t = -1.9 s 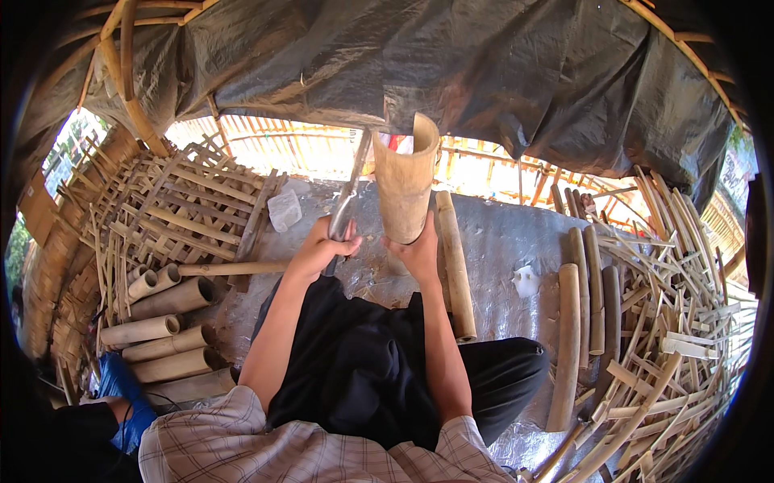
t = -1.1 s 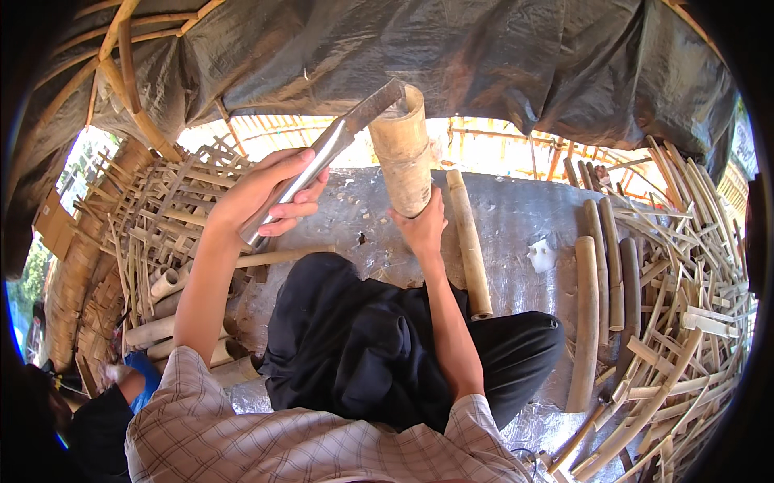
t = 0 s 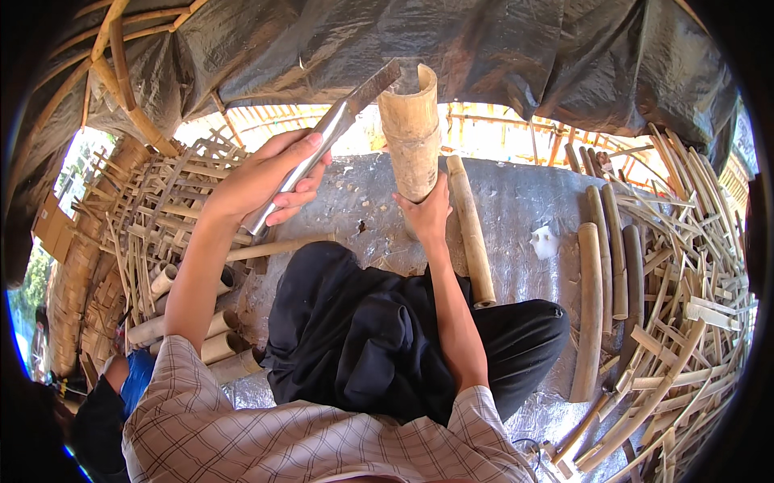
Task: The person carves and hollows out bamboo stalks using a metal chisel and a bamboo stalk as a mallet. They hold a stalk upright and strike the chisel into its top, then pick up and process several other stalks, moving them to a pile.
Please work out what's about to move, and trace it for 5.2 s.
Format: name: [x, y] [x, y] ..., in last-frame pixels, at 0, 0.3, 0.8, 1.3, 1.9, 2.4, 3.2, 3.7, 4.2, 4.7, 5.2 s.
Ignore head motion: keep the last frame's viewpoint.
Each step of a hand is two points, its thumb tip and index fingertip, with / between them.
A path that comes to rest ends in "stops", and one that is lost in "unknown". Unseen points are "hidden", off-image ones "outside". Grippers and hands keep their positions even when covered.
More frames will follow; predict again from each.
metal chisel: [323, 139] [321, 141] [324, 139] [316, 115] [318, 107] [327, 100] [313, 120] [335, 121] [340, 171] [339, 164] [370, 205]
wide notched bamboo stalk: [414, 152] [412, 152] [410, 151] [391, 155] stops
bamboo mallet stick: [472, 231] [472, 231] [472, 231] [472, 231] [508, 154] [544, 72] [535, 81] [606, 27] [406, 125] outside [418, 170]
left hand: [318, 134]/[327, 162] [318, 134]/[326, 165] [323, 137]/[330, 162] [318, 98]/[308, 135] [332, 83]/[321, 114] [348, 74]/[333, 108] [345, 101]/[329, 119] [361, 112]/[350, 123] [360, 157]/[357, 171] [357, 160]/[350, 174] [386, 204]/[376, 211]
right hand: [396, 197]/[432, 172] [396, 198]/[432, 172] [396, 199]/[431, 171] [460, 226]/[474, 209] [519, 218]/[531, 201] [561, 129]/[574, 79] [544, 143]/[568, 75] [642, 112]/[637, 27] [537, 216]/[537, 156] [546, 83]/[546, 23] [503, 252]/[513, 210]

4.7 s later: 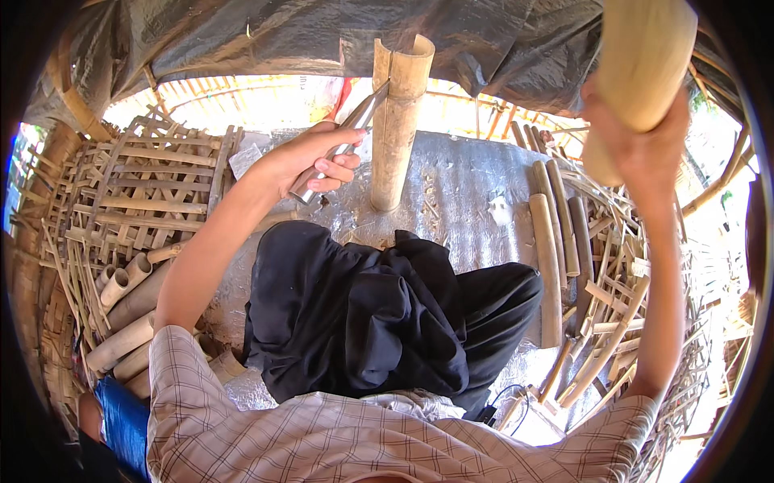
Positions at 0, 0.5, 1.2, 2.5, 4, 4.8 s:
metal chisel: [345, 136] [359, 179] [352, 224] [360, 226] [373, 232] [376, 246]
bamboo mallet stick: [637, 78] [429, 147] [402, 191] [449, 119] [381, 174] [382, 210]
left hand: [367, 133]/[355, 147] [377, 178]/[364, 185] [372, 224]/[360, 225] [373, 233]/[362, 240] [380, 251]/[374, 256] [384, 253]/[379, 262]
right hand: [588, 106]/[595, 63] [498, 222]/[503, 185] [478, 253]/[480, 220] [479, 193]/[491, 156] [464, 224]/[460, 199] [459, 243]/[454, 224]

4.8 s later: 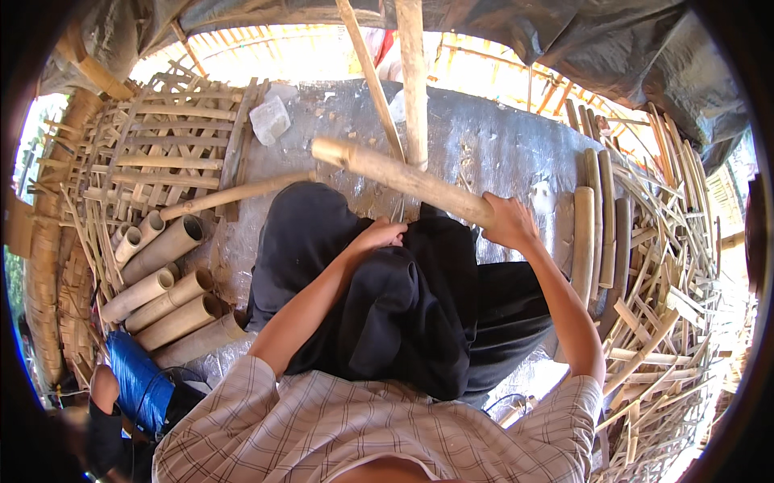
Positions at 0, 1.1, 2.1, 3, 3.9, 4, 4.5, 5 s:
metal chisel: [398, 217] [393, 200] [375, 202] [383, 198] [376, 207] [376, 207] [373, 201] [376, 199]
bamboo mallet stick: [409, 180] [428, 142] [399, 180] [428, 175] [602, 271] [597, 278] [545, 268] [545, 268]
left hand: [406, 226]/[400, 235] [410, 212]/[398, 221] [383, 197]/[395, 208] [383, 203]/[391, 209] [379, 205]/[388, 210] [377, 206]/[387, 212] [371, 203]/[373, 208] [376, 201]/[377, 206]
right hand: [489, 228]/[487, 207] [447, 191]/[462, 175] [442, 186]/[450, 175] [420, 207]/[438, 189] [553, 352]/[587, 339] [549, 363]/[582, 349] [552, 320]/[575, 307] [586, 257]/[596, 255]

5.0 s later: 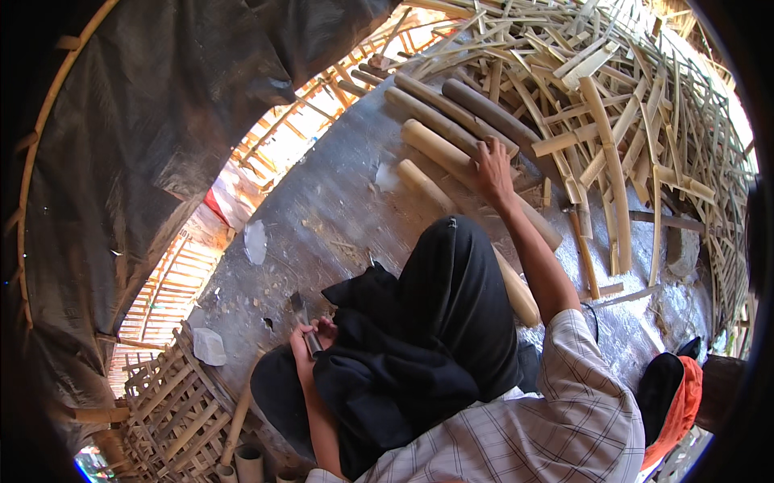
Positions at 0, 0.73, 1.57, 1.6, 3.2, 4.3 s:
metal chisel: [306, 325] [317, 322] [324, 318] [323, 319] stops
left hand: [307, 325]/[312, 327] [322, 322]/[324, 322] [329, 316]/[336, 313] [328, 317]/[335, 314] [321, 319]/[326, 322] [332, 315]/[333, 321]
right hand: [475, 160]/[479, 147] [521, 163]/[538, 155] [502, 172]/[513, 143] [501, 172]/[511, 144] [495, 186]/[498, 161] [517, 160]/[520, 135]

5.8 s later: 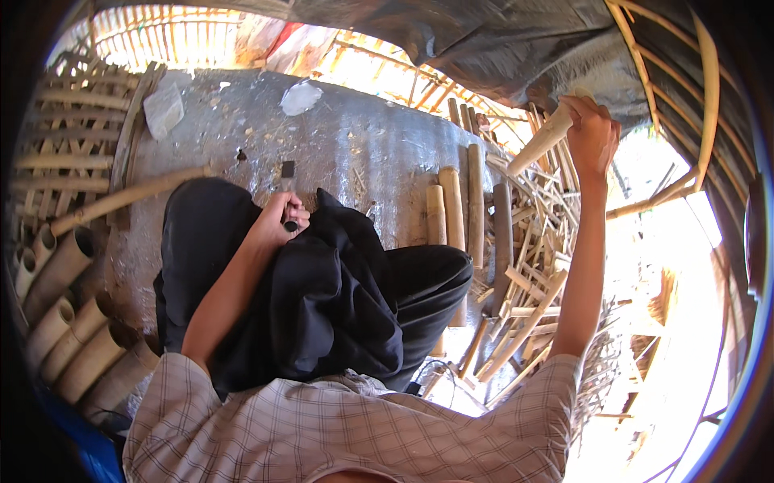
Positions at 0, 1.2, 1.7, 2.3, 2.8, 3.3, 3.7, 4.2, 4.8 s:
metal chisel: [289, 197] [282, 203] [278, 196] [274, 195] [276, 196] [276, 196] [278, 196] [276, 188] [274, 202]
long hollow bamboo stalk: [544, 138] [425, 150] [414, 115] [417, 109] [391, 109] [351, 112] [336, 72] [368, 142] [389, 129]
left hand: [297, 200]/[288, 203] [288, 209]/[281, 214] [275, 208]/[276, 208] [277, 206]/[270, 207] [279, 205]/[272, 209] [281, 207]/[271, 210] [283, 206]/[275, 210] [276, 200]/[272, 210] [280, 208]/[271, 211]
right hand: [576, 112]/[567, 99] [440, 149]/[473, 84] [404, 122]/[424, 102] [405, 106]/[406, 107] [394, 107]/[402, 108] [380, 120]/[381, 104] [362, 128]/[369, 110] [403, 114]/[400, 118] [423, 113]/[420, 114]

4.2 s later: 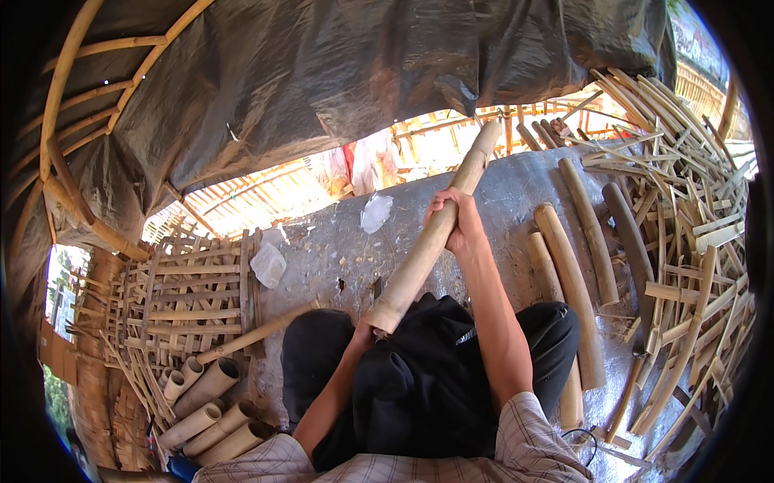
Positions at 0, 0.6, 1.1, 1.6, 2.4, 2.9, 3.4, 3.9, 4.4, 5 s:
metal chisel: [377, 302] [377, 316] [377, 314] [378, 309] [379, 308] [379, 308] [379, 309] [379, 308] [380, 310] [355, 281]
long hollow bamboo stalk: [439, 229] [449, 207] [430, 215] [424, 204] [422, 184] [368, 235] [374, 233] [373, 233] [343, 189] [414, 195]
left hand: [382, 312]/[379, 322] [384, 319]/[376, 324] [384, 319]/[377, 323] [383, 318]/[376, 322] [386, 317]/[384, 323] [385, 318]/[379, 321] [385, 319]/[380, 322] [386, 318]/[381, 322] [388, 317]/[380, 321] [367, 323]/[362, 321]
right hand: [440, 191]/[442, 196] [451, 182]/[452, 183] [488, 182]/[446, 155] [490, 183]/[431, 164] [396, 202]/[413, 179] [390, 233]/[373, 222] [396, 223]/[353, 200] [395, 229]/[373, 214] [382, 229]/[384, 204] [392, 236]/[402, 225]

